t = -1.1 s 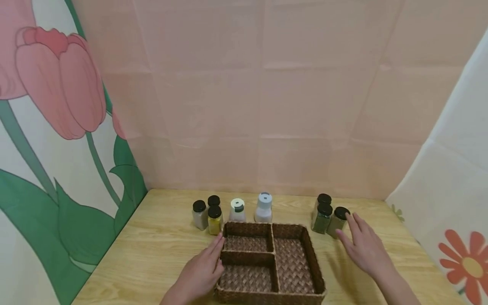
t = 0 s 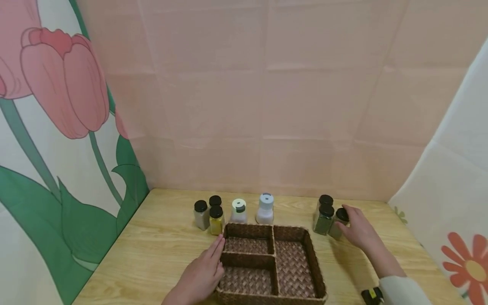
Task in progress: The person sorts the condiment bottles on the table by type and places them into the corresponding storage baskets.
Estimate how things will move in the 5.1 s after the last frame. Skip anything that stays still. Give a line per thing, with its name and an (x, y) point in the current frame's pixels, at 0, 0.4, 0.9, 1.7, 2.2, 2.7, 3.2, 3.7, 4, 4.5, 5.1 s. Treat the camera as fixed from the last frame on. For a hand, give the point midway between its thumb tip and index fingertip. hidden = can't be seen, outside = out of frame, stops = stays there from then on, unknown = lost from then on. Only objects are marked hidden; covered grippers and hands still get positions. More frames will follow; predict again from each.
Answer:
black-lidded jar of gray-brown spice: (339, 222) (339, 221) (339, 220) (342, 217) (338, 215) (327, 214) (317, 215) (302, 215) (294, 219) (280, 226) (267, 235)
right hand: (353, 214) (351, 215) (351, 216) (353, 210) (347, 208) (336, 206) (326, 206) (311, 207) (302, 210) (288, 217) (274, 228)

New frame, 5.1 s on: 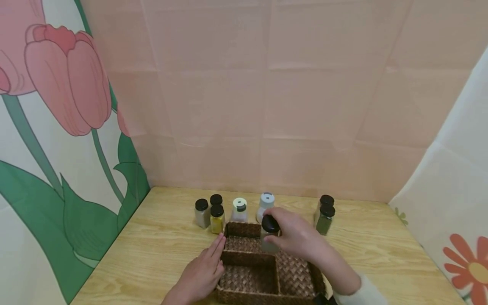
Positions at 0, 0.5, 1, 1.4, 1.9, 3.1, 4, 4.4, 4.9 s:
black-lidded jar of gray-brown spice: (269, 234) (258, 241) (246, 253) (243, 259) (237, 266) (232, 271) stops
right hand: (275, 227) (263, 235) (253, 248) (249, 257) (242, 267) (239, 270) (237, 271) (237, 271) (244, 259)

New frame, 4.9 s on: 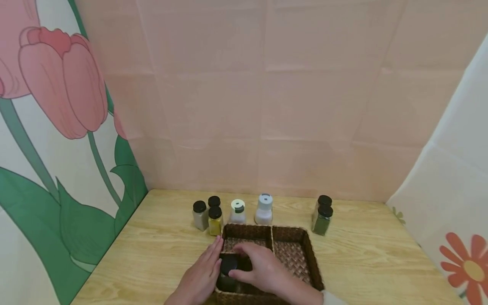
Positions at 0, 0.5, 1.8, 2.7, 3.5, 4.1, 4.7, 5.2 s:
right hand: (243, 261) (269, 235) (324, 216) (340, 211) (337, 213) stops

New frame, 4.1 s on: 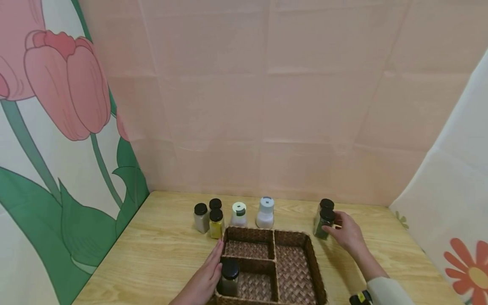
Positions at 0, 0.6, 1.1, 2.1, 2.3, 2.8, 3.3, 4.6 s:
black-lidded jar of green herbs: (324, 225) (324, 225) (325, 226) (320, 222) (317, 221) (307, 222) (298, 227) (275, 244)
right hand: (340, 220) (338, 222) (339, 221) (334, 216) (330, 215) (318, 216) (310, 221) (284, 240)

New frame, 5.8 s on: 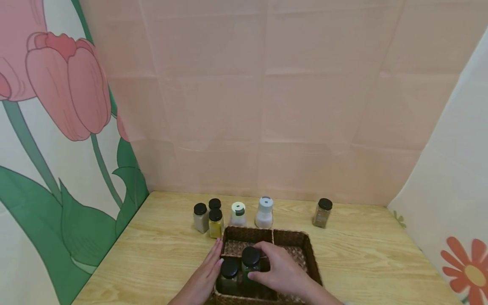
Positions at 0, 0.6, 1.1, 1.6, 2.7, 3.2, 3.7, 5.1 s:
black-lidded jar of green herbs: (250, 265) (247, 274) (246, 276) stops
right hand: (259, 262) (258, 273) (257, 277) (256, 278) (256, 274) (276, 252) (301, 236) (345, 208)

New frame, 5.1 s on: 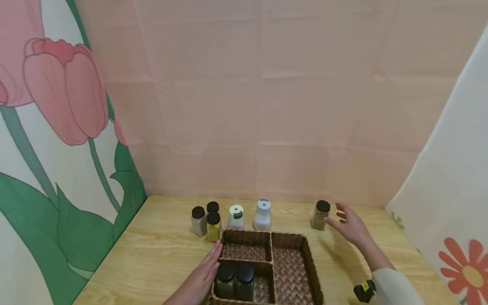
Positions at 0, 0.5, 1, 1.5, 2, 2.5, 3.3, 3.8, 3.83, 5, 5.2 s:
black-lidded jar of tan spice: (320, 215) (320, 215) (320, 215) (321, 215) (321, 215) (321, 214) (321, 209) (316, 213) (316, 213) (299, 227) (298, 229)

